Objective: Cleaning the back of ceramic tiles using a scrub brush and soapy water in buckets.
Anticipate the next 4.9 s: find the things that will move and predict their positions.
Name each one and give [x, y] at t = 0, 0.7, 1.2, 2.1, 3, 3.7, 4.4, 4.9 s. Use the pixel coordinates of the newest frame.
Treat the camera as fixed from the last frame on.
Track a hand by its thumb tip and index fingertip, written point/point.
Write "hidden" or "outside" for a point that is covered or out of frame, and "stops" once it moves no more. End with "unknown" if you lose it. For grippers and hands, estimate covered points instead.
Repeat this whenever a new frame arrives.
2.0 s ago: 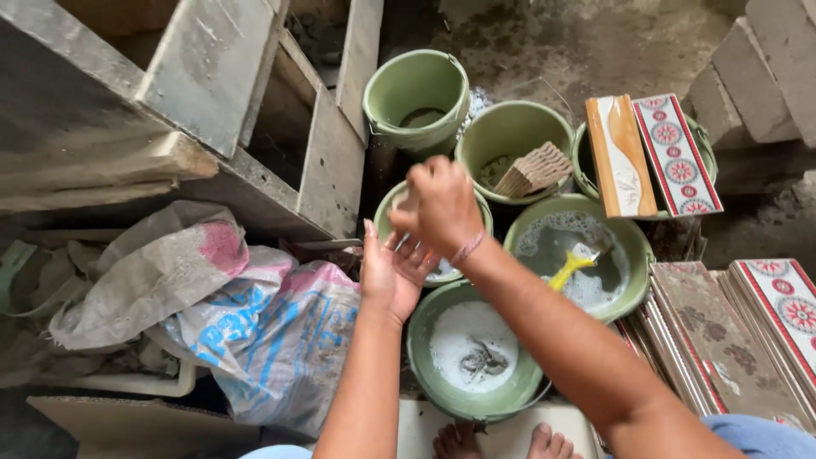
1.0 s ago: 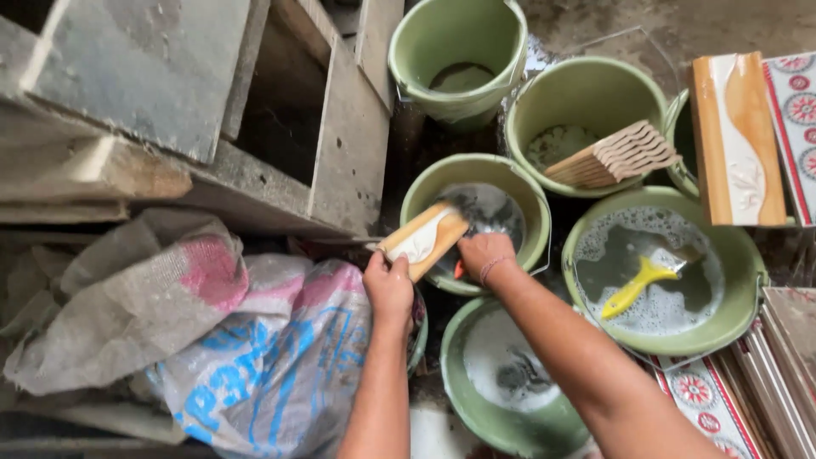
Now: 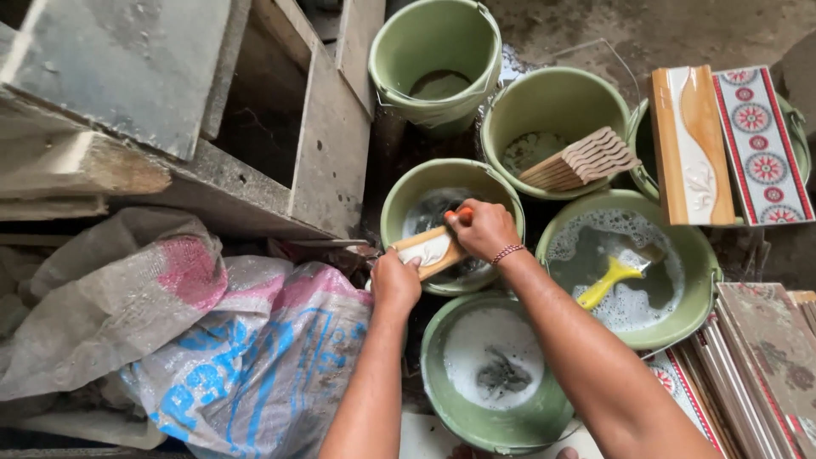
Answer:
orange and white ceramic border tile: [428, 252] [424, 248] [427, 247] [403, 249] [426, 247] [427, 245] [431, 242] [423, 246]
orange-handled brush: [459, 217] [451, 226] [469, 230] [425, 235] [461, 199] [455, 210] [468, 198] [455, 223]
left hand: [417, 260]/[396, 250] [399, 261]/[388, 252] [399, 259]/[390, 251] [395, 258]/[396, 261] [403, 260]/[390, 248] [402, 258]/[393, 243] [402, 258]/[394, 240] [399, 264]/[387, 246]
right hand: [451, 220]/[456, 215] [447, 231]/[452, 228] [467, 230]/[473, 230] [421, 240]/[426, 238] [452, 215]/[460, 211] [452, 218]/[453, 213] [463, 202]/[465, 199] [458, 223]/[459, 219]

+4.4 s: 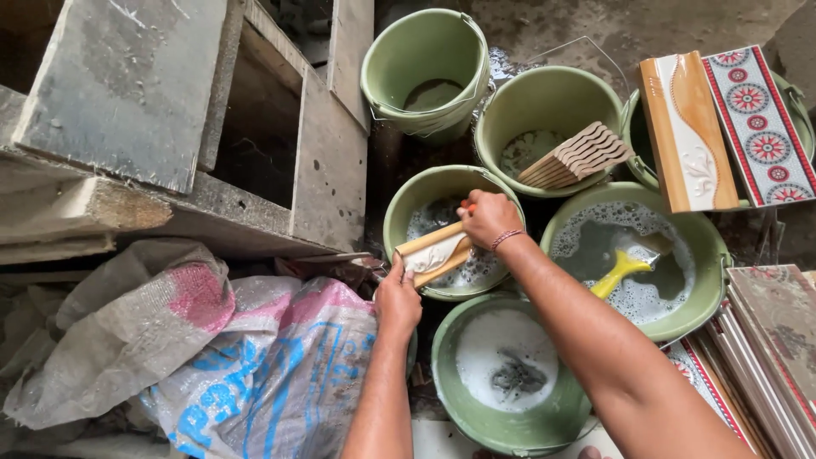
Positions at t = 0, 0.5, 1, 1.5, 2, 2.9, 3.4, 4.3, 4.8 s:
orange and white ceramic border tile: [435, 254] [427, 259] [401, 272] [401, 276] [417, 261] [401, 279] [407, 275] [406, 262] [409, 261]
orange-handled brush: [467, 208] [456, 234] [389, 248] [393, 254] [442, 241] [398, 258] [396, 257] [415, 277] [414, 280]
left hand: [407, 272]/[399, 255] [404, 279]/[392, 261] [402, 276]/[403, 266] [400, 281]/[401, 269] [395, 282]/[385, 267] [398, 283]/[393, 263] [394, 285]/[391, 271] [395, 291]/[407, 273] [396, 284]/[401, 269]
right hand: [462, 212]/[464, 209] [458, 233]/[460, 229] [376, 253]/[383, 251] [385, 256]/[390, 255] [436, 243]/[445, 241] [390, 260]/[394, 259] [397, 257]/[398, 252] [415, 279]/[414, 275] [428, 285]/[421, 281]

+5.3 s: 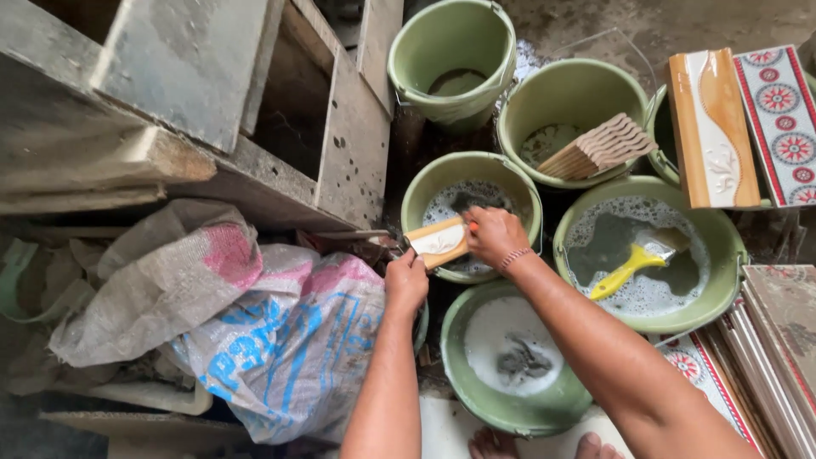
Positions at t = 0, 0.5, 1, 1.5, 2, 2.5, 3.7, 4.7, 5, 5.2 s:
orange and white ceramic border tile: [439, 242] [446, 242] [437, 246] [425, 253] [447, 242] [446, 242] [425, 238] [430, 246] [431, 242] [438, 239]
orange-handled brush: [471, 222] [486, 211] [457, 218] [439, 231] [493, 202] [496, 197] [441, 213] [434, 224] [449, 221] [452, 217]
left hand: [420, 256]/[414, 248] [422, 261]/[420, 253] [421, 260]/[415, 253] [419, 262]/[413, 253] [420, 259]/[425, 250] [409, 270]/[426, 261] [411, 241]/[415, 231] [418, 252]/[420, 251] [418, 251]/[421, 255] [420, 255]/[420, 257]
right hand: [467, 228]/[469, 223] [480, 212]/[485, 213] [450, 225]/[453, 221] [430, 225]/[436, 227] [488, 192]/[491, 191] [490, 189]/[494, 188] [435, 209]/[434, 205] [433, 216]/[434, 212] [447, 226]/[447, 223] [468, 225]/[469, 221]

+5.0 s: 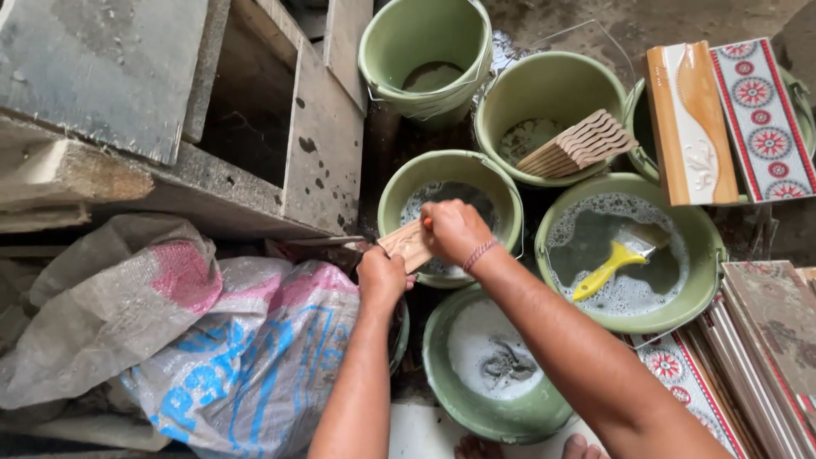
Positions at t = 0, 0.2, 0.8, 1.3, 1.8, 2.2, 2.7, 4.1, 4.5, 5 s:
orange and white ceramic border tile: [409, 245] [416, 242] [417, 243] [410, 246] [433, 231] [416, 242] [409, 243] [401, 189] [428, 180] [414, 233]
orange-handled brush: [427, 223] [430, 218] [438, 204] [420, 222] [395, 246] [443, 213] hidden [462, 235] [473, 198] [464, 192]
left hand: [396, 256]/[399, 259] [397, 259]/[398, 261] [399, 258]/[400, 262] [399, 261]/[397, 261] [392, 262]/[393, 260] [398, 258]/[399, 261] [399, 260]/[398, 259] [388, 264]/[377, 263] [419, 254]/[374, 233] [374, 231]/[368, 238]
right hand: [425, 228]/[425, 225] [448, 226]/[448, 221] [449, 227]/[442, 208] [430, 229]/[427, 213] [392, 258]/[395, 248] [446, 216]/[442, 209] [428, 210]/[422, 206] [435, 189]/[439, 200] [436, 196]/[439, 200] [438, 179]/[444, 177]

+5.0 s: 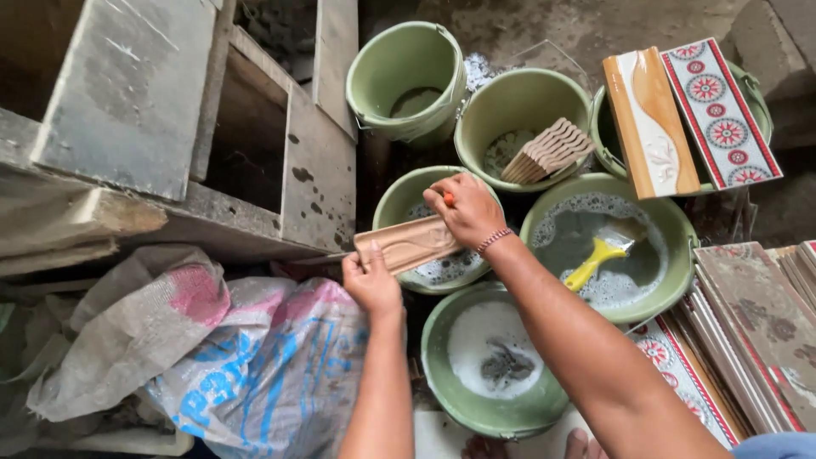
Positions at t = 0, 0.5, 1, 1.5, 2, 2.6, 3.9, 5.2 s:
orange and white ceramic border tile: [408, 244] [403, 270] [404, 275] [419, 263] [422, 266] [422, 268] [391, 258] [483, 328]
orange-handled brush: [449, 203] [412, 241] [407, 248] [437, 229] [445, 226] [440, 227] [468, 209] [429, 215]
left hand: [372, 246]/[367, 253] [394, 280]/[397, 285] [402, 280]/[399, 284] [403, 275]/[401, 282] [405, 279]/[404, 288] [407, 281]/[407, 290] [341, 292]/[337, 293] [470, 368]/[471, 345]
right hand: [423, 192]/[431, 191] [404, 248]/[410, 248] [400, 258]/[400, 255] [426, 239]/[429, 236] [433, 235]/[437, 232] [429, 235]/[433, 232] [464, 202]/[476, 224] [509, 371]/[518, 378]

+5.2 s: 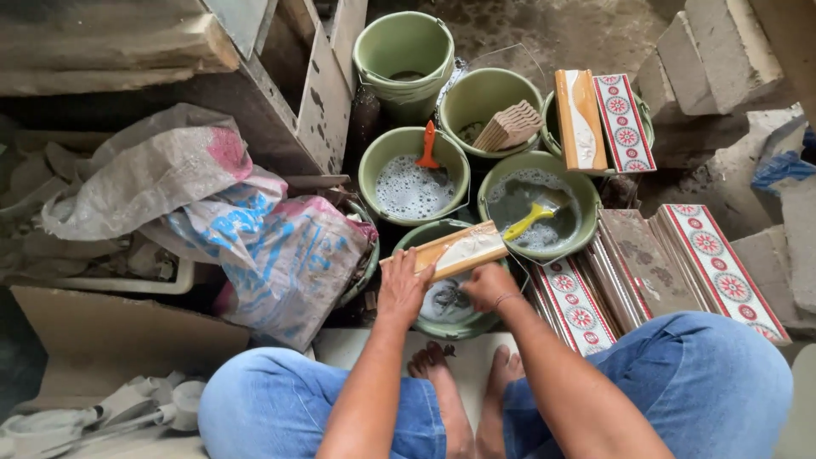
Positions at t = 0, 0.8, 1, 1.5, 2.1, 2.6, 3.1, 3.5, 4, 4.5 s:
gray scrubbing cloth: [451, 296] [460, 246] [441, 241] [447, 258] [456, 236] [443, 256] [464, 242] [461, 231] [476, 229] [448, 242]
right hand: [463, 288]/[468, 296] [456, 255]/[447, 239] [433, 268]/[427, 252] [449, 278]/[436, 265] [443, 257]/[439, 237] [438, 278]/[435, 257] [450, 261]/[448, 241] [451, 250]/[450, 233] [458, 242]/[460, 222] [438, 264]/[434, 245]

